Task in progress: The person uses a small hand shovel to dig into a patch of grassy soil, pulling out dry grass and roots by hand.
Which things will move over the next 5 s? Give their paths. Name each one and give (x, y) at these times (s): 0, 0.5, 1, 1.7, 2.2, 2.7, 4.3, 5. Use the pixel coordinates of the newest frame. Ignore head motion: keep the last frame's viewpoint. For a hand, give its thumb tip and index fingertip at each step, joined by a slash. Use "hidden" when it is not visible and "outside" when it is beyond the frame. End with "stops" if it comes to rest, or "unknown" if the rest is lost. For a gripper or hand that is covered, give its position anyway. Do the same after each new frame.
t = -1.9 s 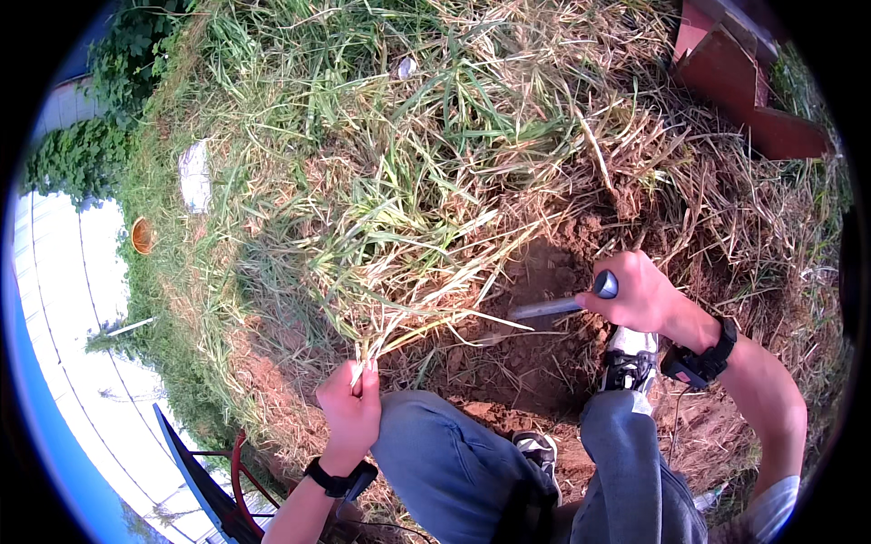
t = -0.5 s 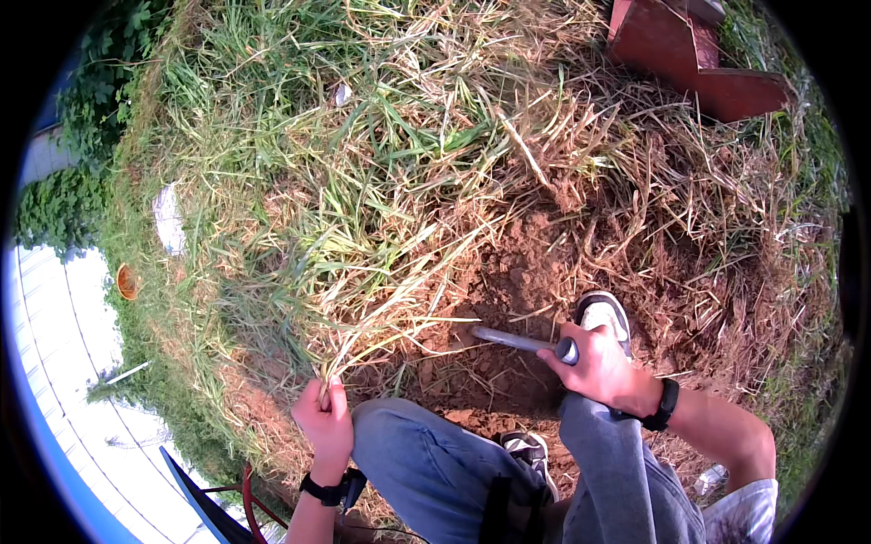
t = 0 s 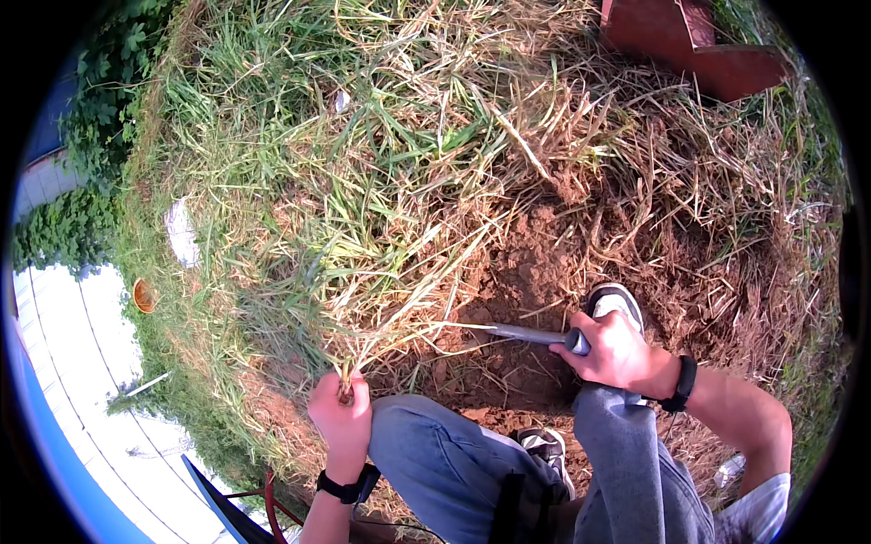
small metal hand shovel: (524, 333) (481, 319) (520, 329) (504, 321) (520, 327) (572, 331) (523, 308) (562, 291)
bunch of long grass stalks: (381, 337) (388, 341) (400, 340) (400, 325) (390, 330) (401, 340) (396, 342) (422, 330)
left hand: (354, 374)/(349, 394) (375, 377)/(361, 385) (375, 375)/(368, 392) (376, 364)/(377, 377) (364, 364)/(364, 372) (376, 379)/(378, 384) (384, 372)/(380, 388) (402, 359)/(393, 348)
right hand: (558, 351)/(578, 334) (521, 321)/(519, 307) (553, 338)/(576, 329) (541, 324)/(557, 309) (553, 335)/(575, 327) (618, 330)/(640, 318) (565, 317)/(586, 317) (595, 304)/(611, 295)

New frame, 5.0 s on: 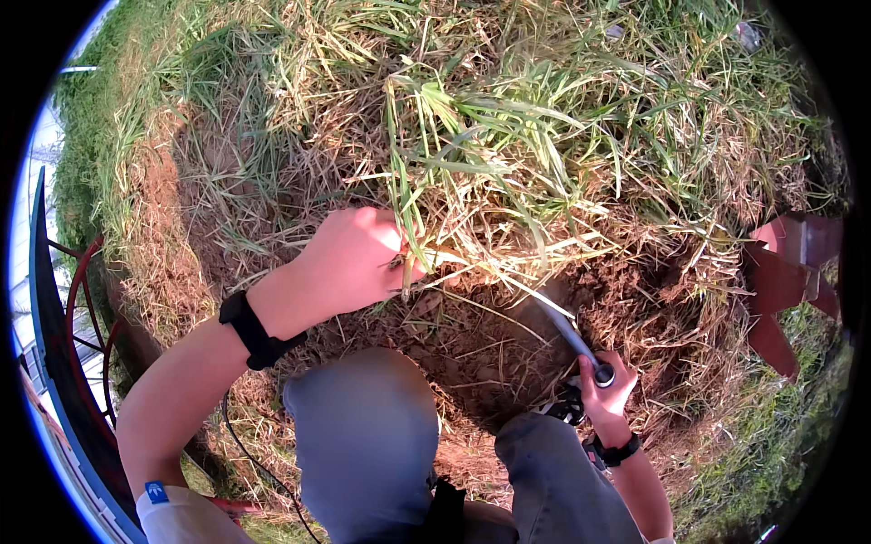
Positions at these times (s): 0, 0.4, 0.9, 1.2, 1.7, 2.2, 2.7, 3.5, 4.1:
small metal hand shovel: (561, 324) (560, 319) (611, 357) (547, 313) (545, 310) (525, 313) (528, 332) (596, 364) (611, 346)
bunch of long grass stalks: (465, 256) (477, 230) (474, 255) (457, 271) (458, 269) (468, 269) (441, 316) (402, 327) (415, 197)
left hand: (409, 262)/(409, 241) (443, 232)/(441, 239) (425, 272)/(397, 273) (415, 283)/(400, 286) (419, 289)/(405, 293) (431, 287)/(416, 285) (402, 324)/(391, 348) (362, 344)/(357, 353) (353, 223)/(308, 145)
right hand: (579, 357)/(593, 361) (582, 355)/(595, 359) (643, 392)/(649, 388) (577, 337)/(591, 345) (574, 340)/(591, 351) (558, 337)/(583, 348) (553, 368)/(574, 379) (622, 408)/(636, 410) (638, 400)/(646, 412)

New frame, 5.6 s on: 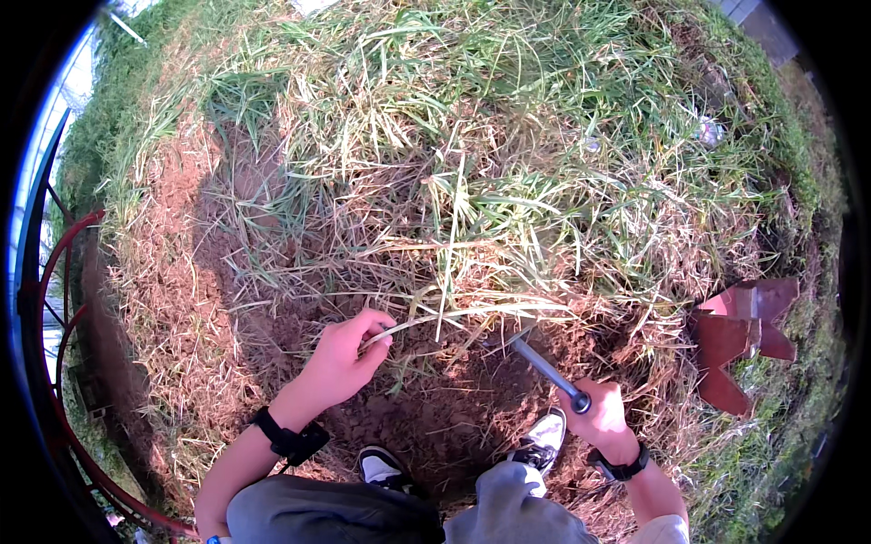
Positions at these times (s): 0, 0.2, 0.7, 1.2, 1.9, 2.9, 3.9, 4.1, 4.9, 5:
small metal hand shovel: (539, 363) (536, 368) (538, 384) (546, 358) (542, 361) (557, 404) (532, 407) (528, 384) (549, 404) (567, 413)
long pale grass blade: (463, 311) (460, 316) (458, 317) (474, 318) (469, 331) (469, 331) (469, 331) (469, 331) hidden hidden
thin green grass stem: hidden hidden (426, 429) (426, 429) (427, 430) (512, 19) hidden hidden hidden hidden
clump of dry grass and roots: hidden hidden hidden hidden hidden (463, 273) (449, 274) (492, 261) (488, 203) (483, 187)
left hand: (388, 341)/(390, 326) (391, 344)/(392, 329) (384, 359)/(385, 354) (401, 362)/(401, 357) (421, 411)/(410, 412) (387, 118)/(366, 80) (411, 307)/(413, 253) (466, 301)/(456, 263) (456, 175)/(469, 192) (468, 157)/(477, 168)
right hand: (565, 398)/(579, 407) (552, 402)/(566, 405) (567, 430)/(579, 438) (562, 388)/(574, 400) (561, 397)/(573, 405) (572, 454)/(590, 457) (572, 446)/(581, 447) (579, 422)/(588, 426) (590, 450)/(592, 458) (604, 458)/(608, 460)

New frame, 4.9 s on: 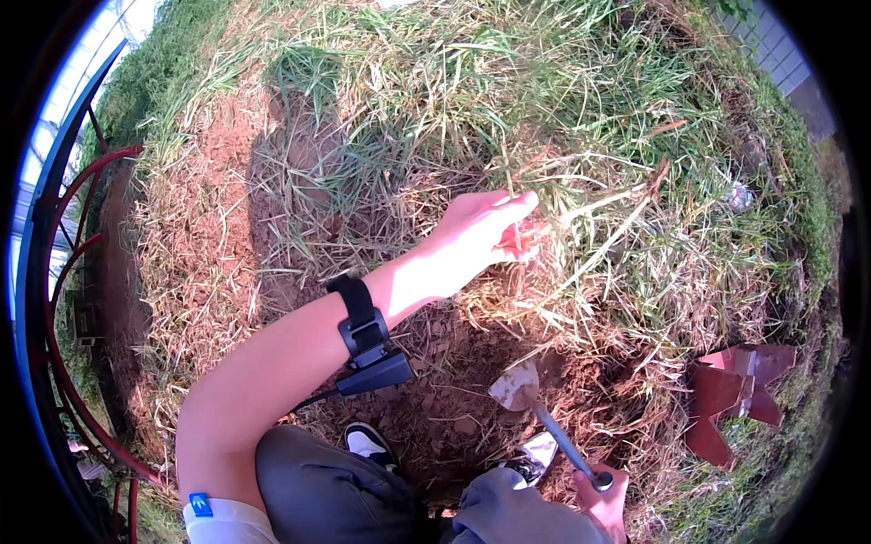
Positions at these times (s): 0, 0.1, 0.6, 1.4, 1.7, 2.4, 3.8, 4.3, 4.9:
small metal hand shovel: (548, 423) (563, 435) (557, 381) (537, 389) (556, 383) (515, 367) (506, 386) (521, 407) (507, 390)
clump of dry grass and roots: (551, 224) (550, 210) (533, 233) (524, 265) (522, 265) (527, 260) (506, 271) (514, 273) (511, 267)
left hand: (526, 193)/(531, 211) (540, 181)/(544, 192) (537, 207)/(496, 180) (508, 245)/(495, 223) (505, 254)/(495, 225) (521, 245)/(516, 226) (489, 265)/(488, 246) (485, 272)/(485, 256) (479, 254)/(480, 246)
right hand: (578, 473)/(578, 482) (589, 483)/(591, 487) (589, 416)/(575, 434) (546, 428)/(559, 442) (587, 415)/(571, 430) (538, 412)/(547, 428) (529, 421)/(537, 441) (548, 443)/(552, 459) (520, 429)/(526, 445)

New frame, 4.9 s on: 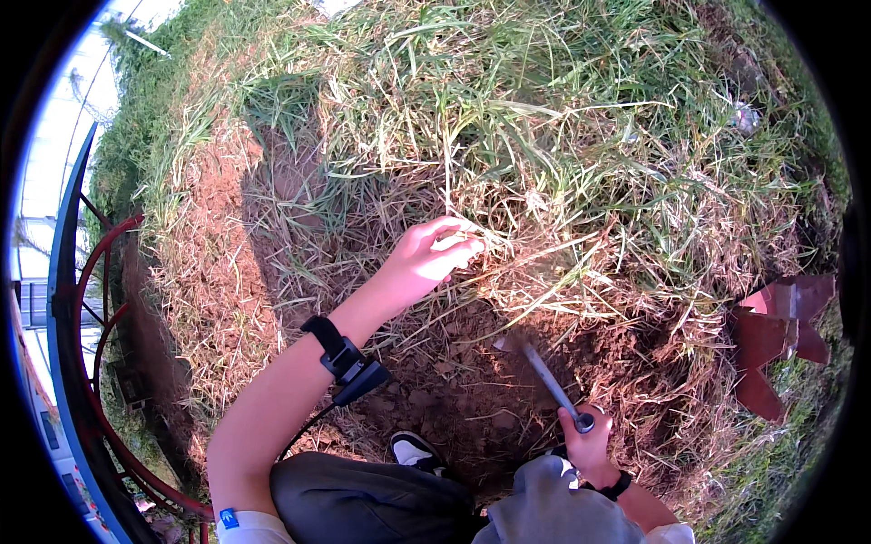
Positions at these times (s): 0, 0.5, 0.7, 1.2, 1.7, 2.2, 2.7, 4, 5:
small metal hand shovel: (542, 373) (542, 370) (543, 368) (566, 349) (558, 363) (577, 381) (567, 367) (556, 382) (619, 422)
left hand: (474, 245)/(476, 234) (494, 275)/(492, 255) (494, 262)/(494, 249) (491, 259)/(491, 249) (486, 259)/(484, 253) (493, 268)/(495, 248) (495, 268)/(496, 257) (489, 289)/(486, 232) (462, 254)/(461, 244)
right hand: (561, 411)/(571, 427) (560, 413)/(572, 419) (565, 412)/(576, 419) (598, 375)/(615, 377) (586, 388)/(588, 409) (621, 413)/(603, 436) (587, 404)/(598, 413) (582, 432)/(593, 433) (657, 473)/(665, 469)

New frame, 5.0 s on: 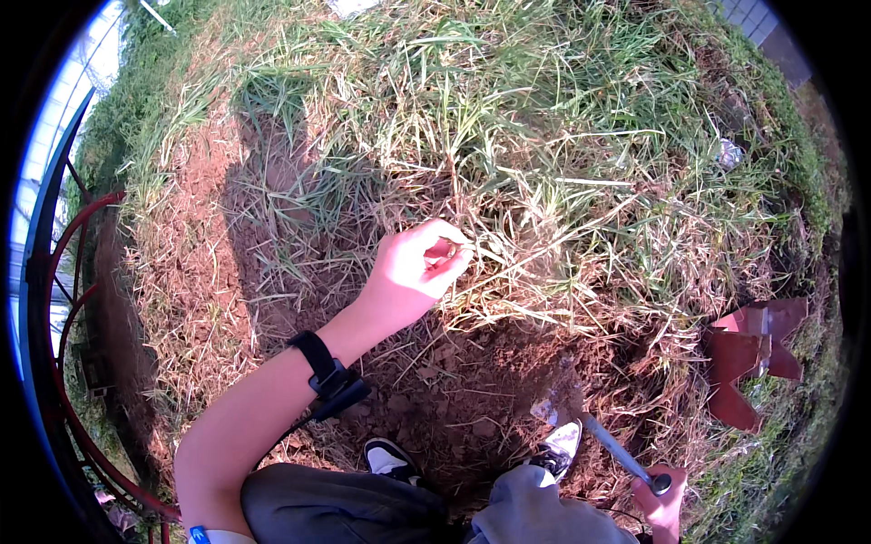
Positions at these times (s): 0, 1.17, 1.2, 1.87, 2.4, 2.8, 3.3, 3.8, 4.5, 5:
small metal hand shovel: (599, 432) (535, 391) (543, 399) (435, 303) (572, 420) (530, 400) (567, 422) (552, 248) (634, 418) (605, 391)
clump of dry grass and roots: (501, 258) (480, 256) (480, 256) (480, 256) hidden hidden hidden hidden hidden hidden
left hand: (460, 259)/(459, 249) (453, 247)/(439, 251) (456, 247)/(441, 250) (337, 239)/(335, 244) (343, 247)/(340, 246) (355, 278)/(352, 275) (410, 309)/(403, 302) (399, 290)/(394, 285) (405, 285)/(399, 285) (407, 302)/(403, 298)
right hand: (638, 481)/(645, 477) (577, 438)/(584, 448) (584, 445)/(591, 452) (479, 322)/(476, 342) (614, 463)/(624, 468) (571, 432)/(583, 433) (607, 458)/(609, 465) (604, 257)/(626, 276) (661, 467)/(668, 465) (597, 441)/(595, 440)

